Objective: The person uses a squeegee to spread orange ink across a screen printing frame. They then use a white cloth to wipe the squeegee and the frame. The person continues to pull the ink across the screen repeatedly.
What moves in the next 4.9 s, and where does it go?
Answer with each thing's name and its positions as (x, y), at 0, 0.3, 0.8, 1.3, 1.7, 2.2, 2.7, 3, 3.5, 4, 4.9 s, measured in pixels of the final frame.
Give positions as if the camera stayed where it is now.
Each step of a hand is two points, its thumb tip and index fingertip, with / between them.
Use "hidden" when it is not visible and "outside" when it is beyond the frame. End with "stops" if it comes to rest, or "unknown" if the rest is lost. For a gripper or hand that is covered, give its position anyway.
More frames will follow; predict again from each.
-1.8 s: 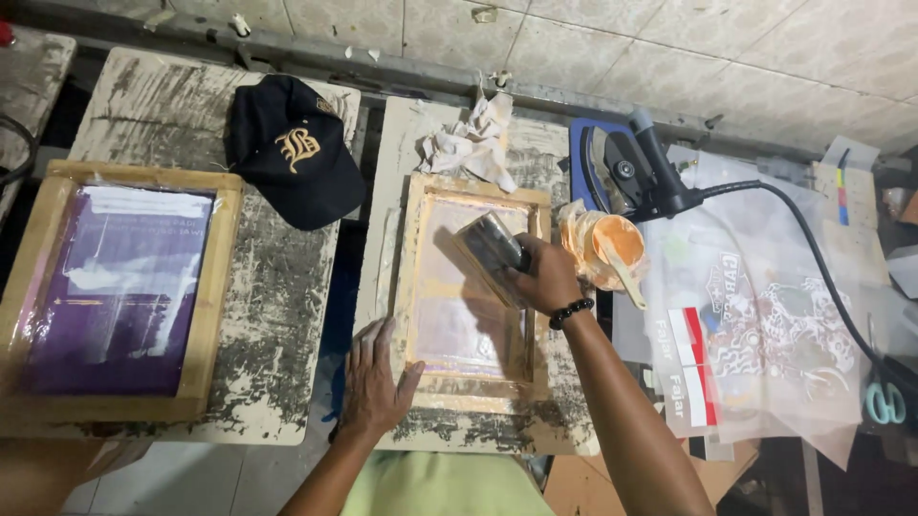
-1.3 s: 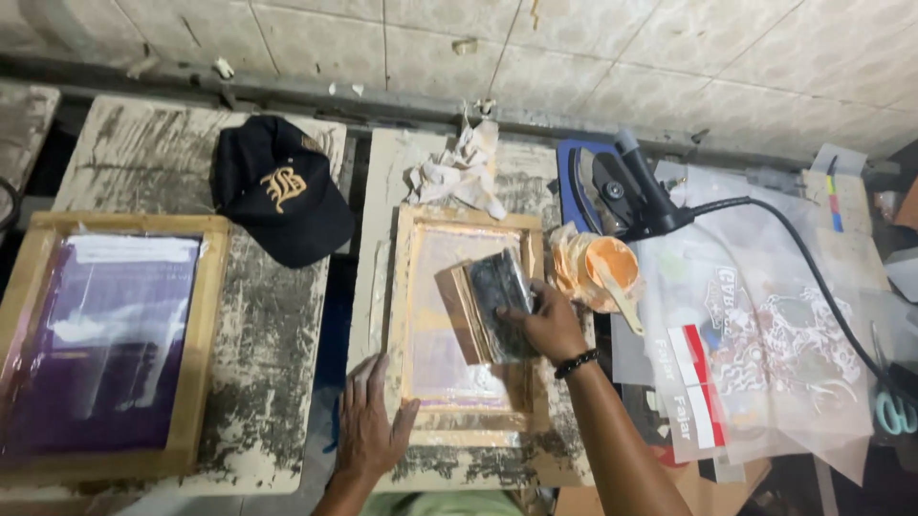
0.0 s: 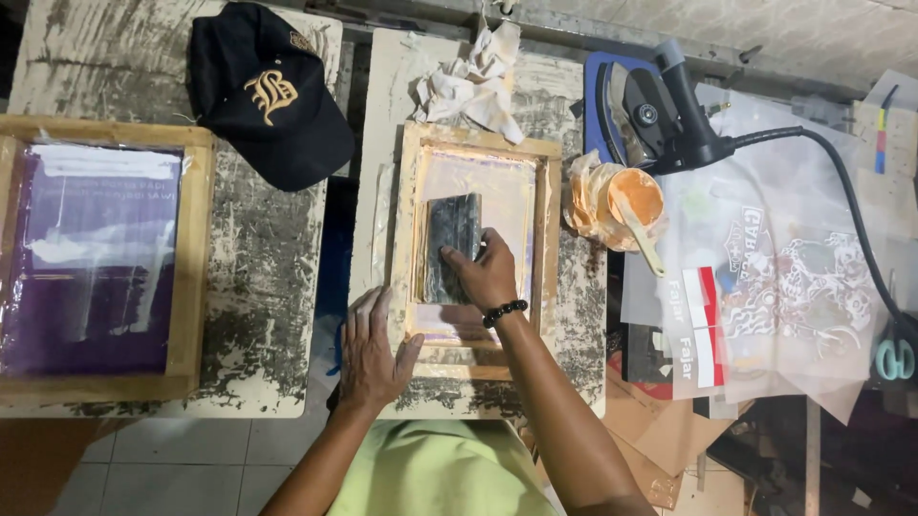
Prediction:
dark metal-handled squeegee: (453, 249) (480, 253) (516, 239) (496, 198) (479, 228) (476, 187) (477, 219) (471, 267) (473, 219) (480, 227) (461, 279)
right hand: (451, 253)/(470, 251) (483, 260)/(504, 255) (516, 245)/(536, 232) (512, 225)/(515, 200) (485, 253)/(476, 220) (494, 186)/(485, 191) (479, 223)/(477, 214) (478, 271)/(477, 265) (475, 225)/(473, 221) (485, 246)/(481, 220) (479, 305)/(478, 298)

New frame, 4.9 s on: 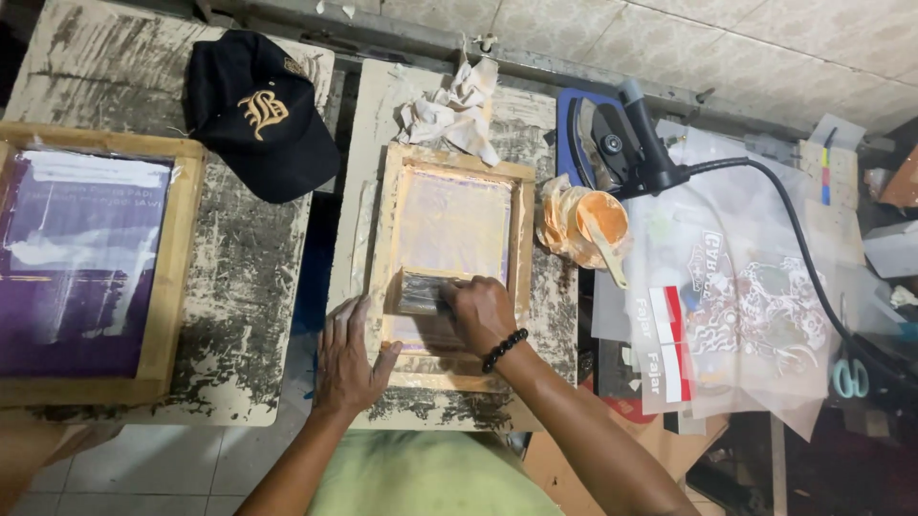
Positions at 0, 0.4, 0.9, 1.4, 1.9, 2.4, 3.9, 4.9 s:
dark metal-handled squeegee: (438, 294) (482, 233) (500, 262) (491, 292) (470, 287) (437, 283) (415, 274) (426, 288)
pale flat ink spatula: (605, 249) (605, 249) (605, 249) (605, 249) (605, 249) (605, 249) (538, 335) (530, 328)
left hand: (397, 340)/(368, 296) (398, 346)/(367, 300) (394, 344)/(368, 299) (408, 318)/(406, 319) (463, 328)/(442, 329) (411, 272)/(404, 277) (387, 235)/(380, 230) (406, 247)/(404, 246)
right hand: (455, 319)/(453, 312) (491, 253)/(497, 236) (509, 258)/(520, 258) (500, 295)/(515, 293) (463, 292)/(470, 306) (574, 344)/(580, 348) (587, 357)/(569, 359) (582, 344)/(567, 331)

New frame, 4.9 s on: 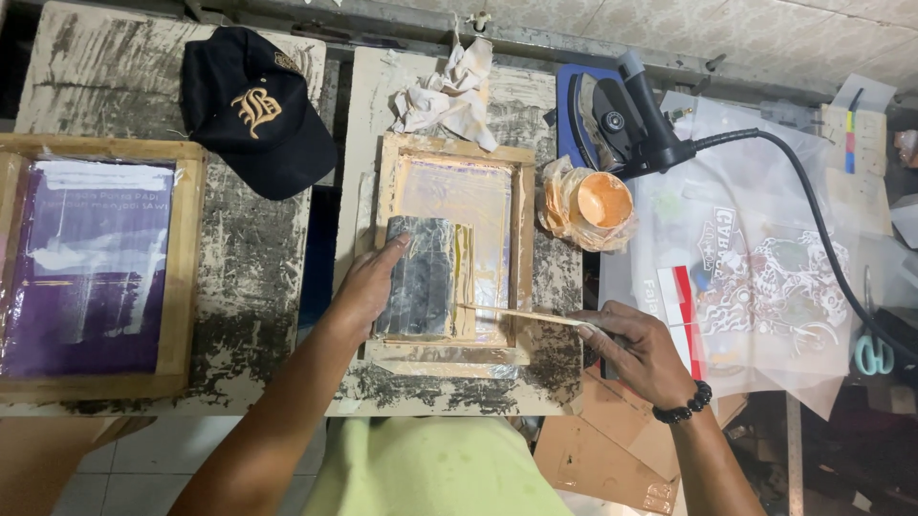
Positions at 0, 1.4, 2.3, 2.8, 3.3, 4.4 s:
dark metal-handled squeegee: (427, 278) (393, 321) (391, 298) (403, 285) (411, 300) (381, 325)
pale flat ink spatula: (531, 315) (464, 253) (514, 293) (506, 341) (516, 306) (473, 261)
left hand: (405, 239)/(405, 237) (364, 288)/(375, 275) (364, 253)/(373, 255) (383, 243)/(388, 243) (387, 260)/(396, 261) (358, 290)/(367, 278)
right hand: (584, 329)/(569, 316) (496, 279)/(490, 289) (552, 336)/(542, 337) (557, 360)/(546, 371) (564, 327)/(545, 318) (488, 291)/(493, 302)

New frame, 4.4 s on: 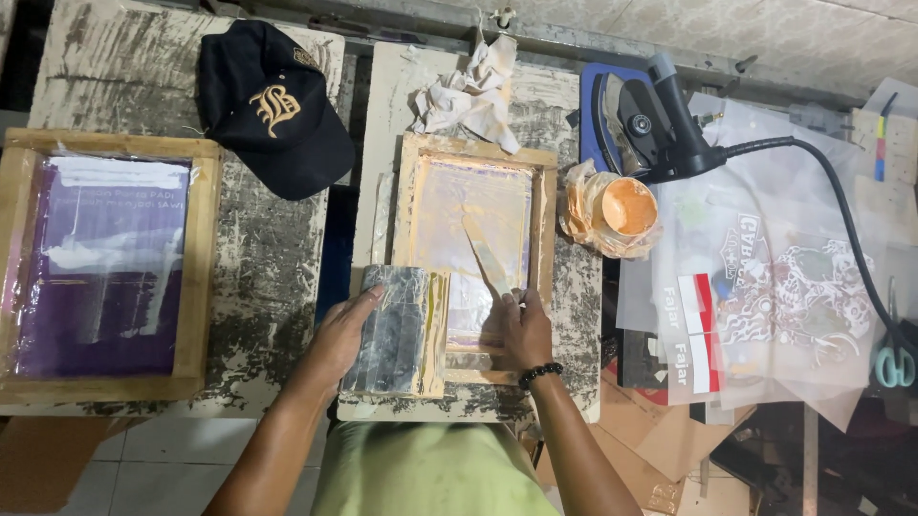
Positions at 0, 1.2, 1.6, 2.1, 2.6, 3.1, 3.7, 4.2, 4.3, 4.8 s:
dark metal-handled squeegee: (399, 331) (433, 301) (437, 303) (442, 314) (421, 320) (399, 329) (408, 322) (422, 294) (429, 291) (433, 285)
pale flat ink spatula: (491, 265) (557, 359) (567, 363) (556, 320) (534, 265) (488, 272) (512, 274) (660, 257) (655, 248) (652, 245)
left hand: (377, 296)/(384, 281) (382, 326)/(427, 312) (393, 324)/(431, 314) (425, 354)/(440, 325) (395, 347)/(416, 332) (368, 361)/(393, 337) (400, 345)/(401, 332) (419, 306)/(416, 296) (429, 299)/(425, 289) (434, 298)/(420, 274)
right hand: (505, 296)/(509, 306) (617, 386)/(599, 374) (616, 385)/(598, 373) (601, 349)/(582, 337) (565, 301)/(570, 318) (513, 311)/(507, 325) (515, 316)/(523, 320) (684, 319)/(686, 301) (679, 296)/(679, 285) (678, 272)/(705, 245)

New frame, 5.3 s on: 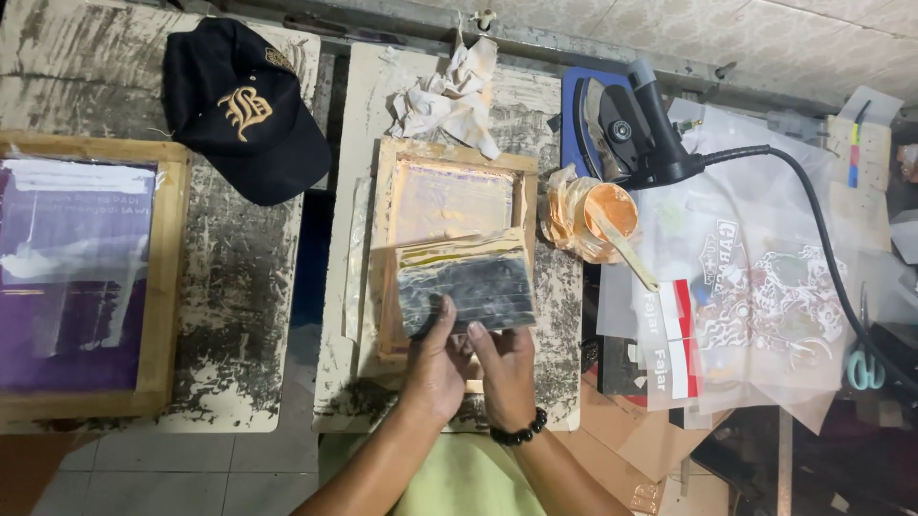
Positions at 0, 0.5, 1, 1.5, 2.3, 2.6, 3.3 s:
dark metal-handled squeegee: (465, 284) (554, 192) (469, 185) (458, 224) (465, 223) (456, 216) (455, 249)
left hand: (450, 303)/(461, 303) (403, 336)/(365, 317) (403, 310)/(379, 280) stops
right hand: (471, 326)/(474, 305) (570, 185)/(575, 180) (486, 208)/(485, 186) (466, 233)/(461, 230) (485, 245)/(476, 227) (474, 233)/(466, 225) (472, 277)/(461, 257)

